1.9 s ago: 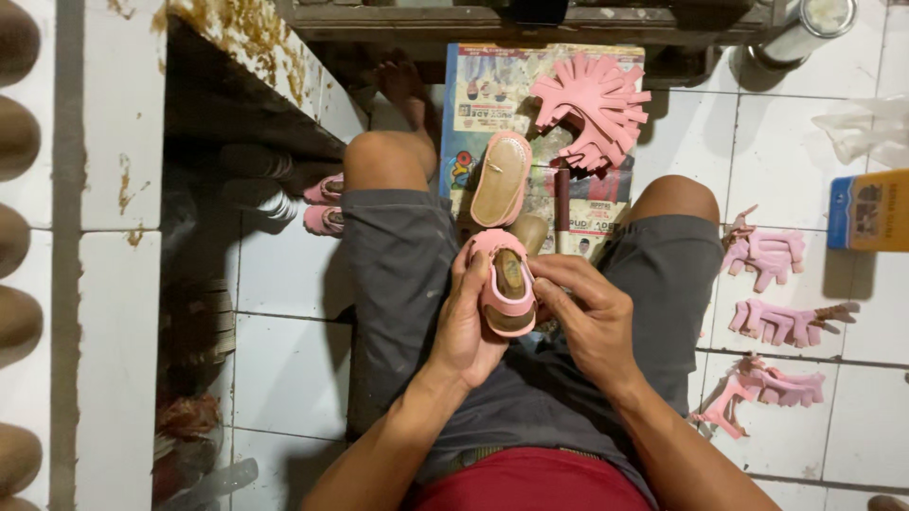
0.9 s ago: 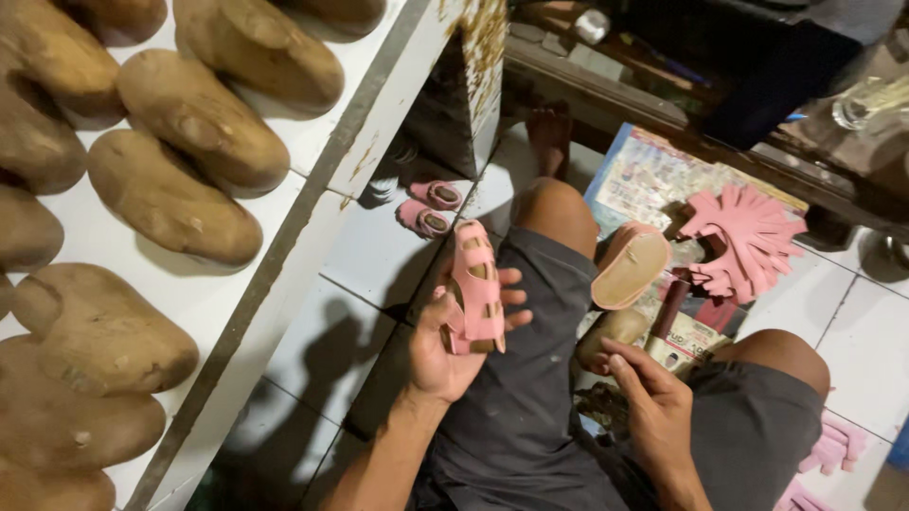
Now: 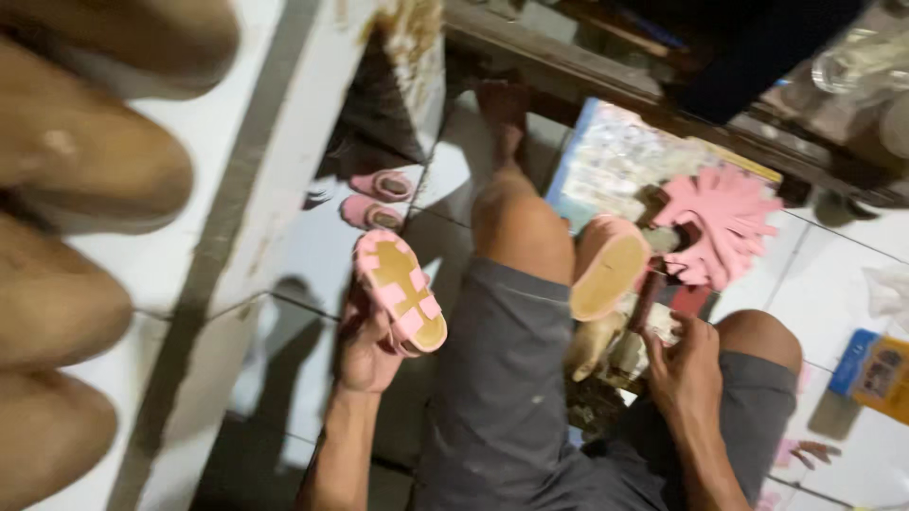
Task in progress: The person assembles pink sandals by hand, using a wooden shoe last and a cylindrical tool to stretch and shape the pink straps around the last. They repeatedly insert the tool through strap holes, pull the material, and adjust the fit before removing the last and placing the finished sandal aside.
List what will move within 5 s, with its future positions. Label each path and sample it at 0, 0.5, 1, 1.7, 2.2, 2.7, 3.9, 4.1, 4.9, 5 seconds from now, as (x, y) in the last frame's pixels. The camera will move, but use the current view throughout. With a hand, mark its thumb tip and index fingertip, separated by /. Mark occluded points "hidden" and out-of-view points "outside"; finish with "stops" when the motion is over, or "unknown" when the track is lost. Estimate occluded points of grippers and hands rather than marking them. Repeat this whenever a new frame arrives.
pink strappy sandal on a last: (401, 292) (567, 329) (576, 333) (582, 332) (573, 334) (556, 320) (550, 329) (558, 344) (554, 360) (558, 360)
maroon and white cylindrical tool: (641, 315) (703, 316) (574, 349) (554, 331) (562, 349) (593, 344) (555, 320) (636, 318) (615, 331) (565, 329)
left hand: (373, 305)/(391, 252) (566, 295)/(569, 245) (594, 308)/(591, 258) (601, 312)/(599, 263) (595, 312)/(595, 262) (555, 282)/(568, 262) (527, 278)/(554, 279) (536, 321)/(560, 288) (579, 390)/(594, 306) (576, 391)/(593, 307)
right hand: (646, 330)/(676, 312) (712, 344)/(715, 318) (615, 393)/(623, 372) (601, 390)/(611, 364) (594, 401)/(606, 377) (617, 386)/(629, 358) (578, 359)/(591, 331) (647, 375)/(653, 342) (636, 380)/(647, 356) (617, 379)/(626, 355)

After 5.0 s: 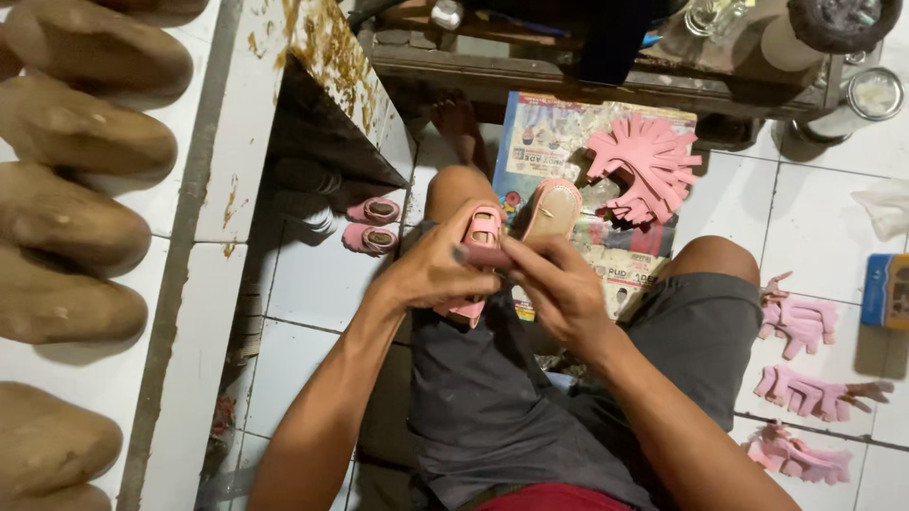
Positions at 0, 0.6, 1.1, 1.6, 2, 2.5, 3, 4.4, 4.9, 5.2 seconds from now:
pink strappy sandal on a last: (476, 267) (455, 264) (468, 233) (475, 236) (469, 240) (484, 250) (473, 252) (476, 268) stops
maroon and white cylindrical tool: (500, 260) (511, 254) (533, 236) (520, 251) (532, 243) (512, 251) (533, 266) (546, 293) (560, 285) (538, 288)
left hand: (492, 286)/(497, 221) (478, 277)/(481, 211) (493, 271)/(490, 196) (493, 277)/(496, 202) (487, 281)/(485, 200) (498, 287)/(504, 213) (490, 283)/(492, 211) (464, 232)/(477, 226) (456, 228)/(474, 226) (451, 231)/(469, 223)
right hand: (528, 275)/(519, 245) (511, 262)/(503, 234) (535, 244)/(526, 213) (529, 264)/(526, 232) (534, 265)/(529, 233) (530, 268)/(524, 237) (539, 272)/(529, 242) (556, 300)/(547, 269) (558, 299)/(553, 270) (550, 298)/(543, 270)

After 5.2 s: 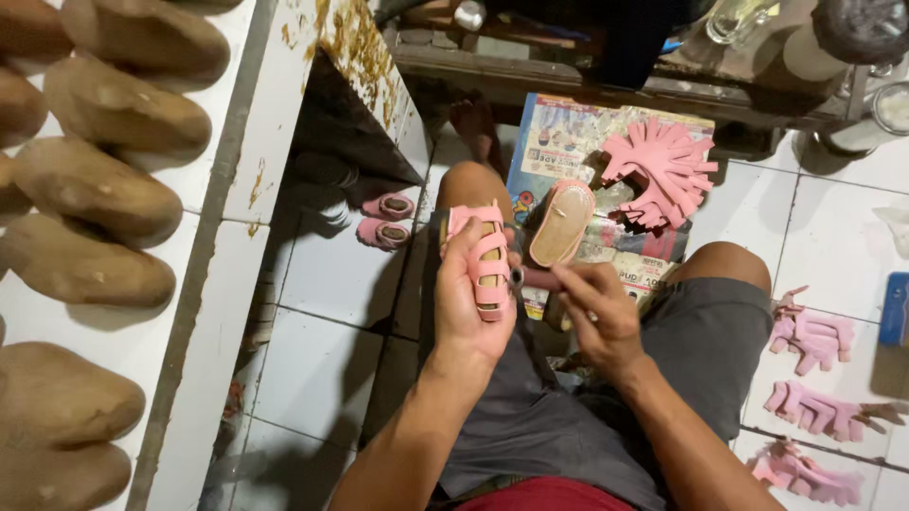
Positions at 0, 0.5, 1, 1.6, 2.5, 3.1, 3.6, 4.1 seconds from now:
pink strappy sandal on a last: (483, 260) (470, 235) (471, 237) (470, 247) (476, 251) (480, 256) (460, 252) (361, 263)
maroon and white cylindrical tool: (548, 281) (487, 278) (494, 278) (527, 247) (541, 225) (505, 226) (649, 226) (694, 226)
left hand: (466, 221)/(483, 215) (456, 207)/(435, 181) (456, 206)/(444, 179) (452, 211)/(446, 181) (465, 216)/(456, 185) (474, 218)/(466, 186) (441, 224)/(442, 199) (370, 258)/(376, 239)
right hand: (559, 292)/(554, 264) (509, 292)/(499, 258) (516, 286)/(506, 260) (531, 252)/(518, 222) (545, 239)/(535, 207) (525, 242)/(517, 211) (642, 240)/(643, 217) (674, 235)/(660, 238)

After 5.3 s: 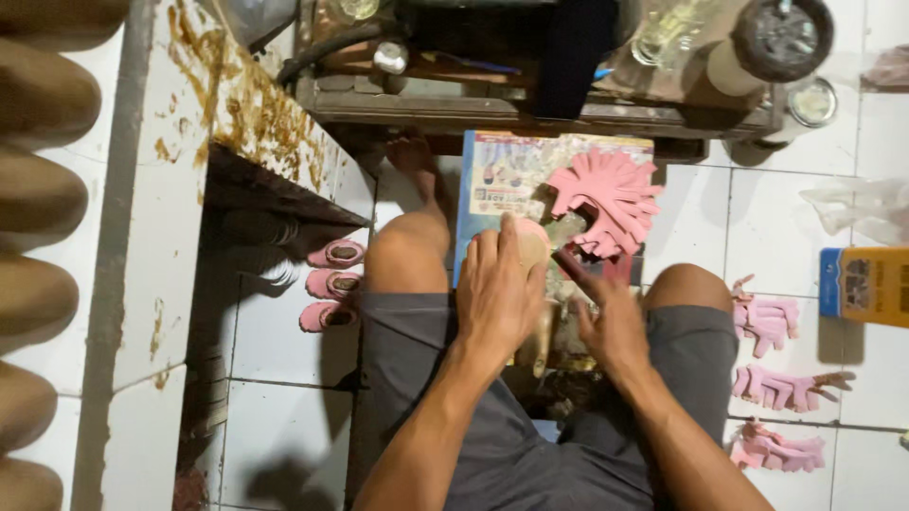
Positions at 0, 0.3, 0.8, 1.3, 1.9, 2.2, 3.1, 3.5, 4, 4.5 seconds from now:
bare wooden shoe last: (537, 336) (544, 333) (598, 340) (580, 340) (601, 367) (591, 353) (646, 235) (638, 211) (668, 330) (640, 360)
pink insole with tan underside: (524, 255) (519, 262) (500, 305) (551, 315) (572, 331) (561, 319) hidden hidden (628, 293) (609, 317)
fan-shaped pink sandal upper: (606, 192) (606, 192) (606, 192) (606, 192) (606, 192) (606, 192) (619, 165) (737, 200) (712, 311) (703, 338)
left hand: (540, 265)/(507, 215) (541, 282)/(516, 248) (517, 314)/(510, 282) (649, 421)/(574, 307) (679, 485)/(602, 323) (654, 456)/(591, 318) (716, 249)/(654, 179) (704, 217)/(648, 158) (756, 436)/(679, 280) (729, 483)/(664, 323)
right hand: (568, 291)/(581, 265) (525, 361)/(553, 305) (634, 383)/(631, 345) (610, 422)/(643, 378) (621, 431)/(662, 395) (613, 422)/(653, 383) (644, 166)/(643, 156) (775, 200)/(769, 196) (683, 383)/(741, 358) (673, 436)/(719, 406)

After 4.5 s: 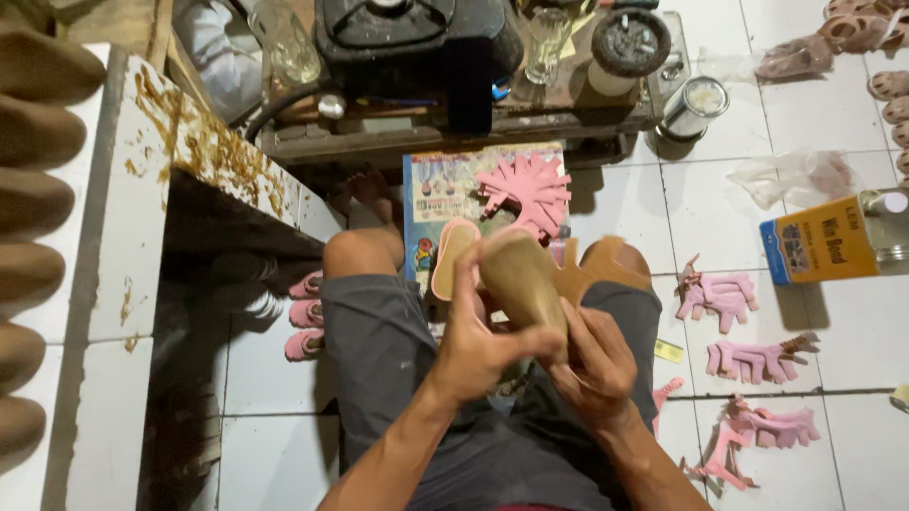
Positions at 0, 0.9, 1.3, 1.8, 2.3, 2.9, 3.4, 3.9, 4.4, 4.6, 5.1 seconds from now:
bare wooden shoe last: (524, 291) (503, 413) (491, 458) (474, 491) (475, 504) (484, 508) outside outside outside outside outside
pink insole with tan underside: (508, 270) hidden hidden hidden hidden hidden hidden (473, 491) (486, 491) (486, 487) (472, 510)
fan-shaped pink sandal upper: (594, 278) (484, 371) (470, 418) (452, 442) (449, 448) (453, 430) (456, 431) (465, 452) (462, 458) (463, 455) (457, 491)
left hand: (553, 340)/(502, 236) (515, 455)/(499, 341) outside/(514, 458) (465, 503)/(473, 443) (449, 510)/(462, 443) (465, 474)/(472, 444) (468, 478)/(473, 448) (469, 503)/(466, 454) (451, 508)/(448, 449) (446, 502)/(450, 450) outside/(434, 475)
right hand: (543, 337)/(566, 300) (512, 392)/(517, 320) (502, 440)/(491, 411) (485, 481)/(468, 445) (480, 483)/(467, 445) (492, 481)/(474, 440) (488, 481)/(474, 450) (494, 504)/(495, 464) (507, 489)/(500, 495) (514, 487)/(502, 492) (501, 503)/(496, 506)

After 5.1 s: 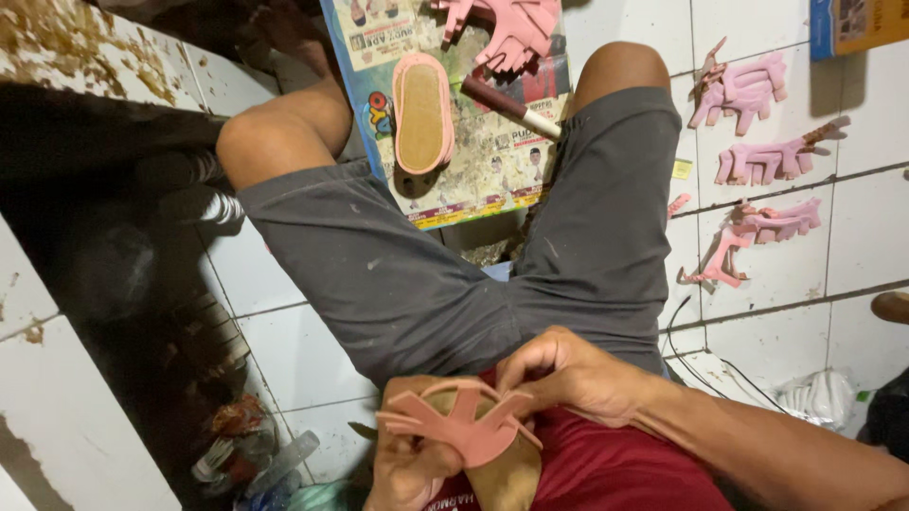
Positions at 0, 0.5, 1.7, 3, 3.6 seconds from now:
bare wooden shoe last: (497, 457) (483, 458) (551, 430) (555, 435) (512, 437)
pink insole with tan underside: (486, 412) (483, 432) (553, 369) (568, 378) (505, 375)
fan-shaped pink sandal upper: (464, 430) (485, 472) (556, 373) (562, 403) (505, 395)
left hand: (457, 454)/(441, 383) (489, 478)/(467, 408) (489, 385)/(498, 389) (509, 399)/(520, 355) (484, 441)/(468, 340)
right hand: (515, 406)/(509, 410) (532, 448)/(404, 374) (583, 389)/(548, 324) (603, 414)/(557, 360) (515, 435)/(496, 303)

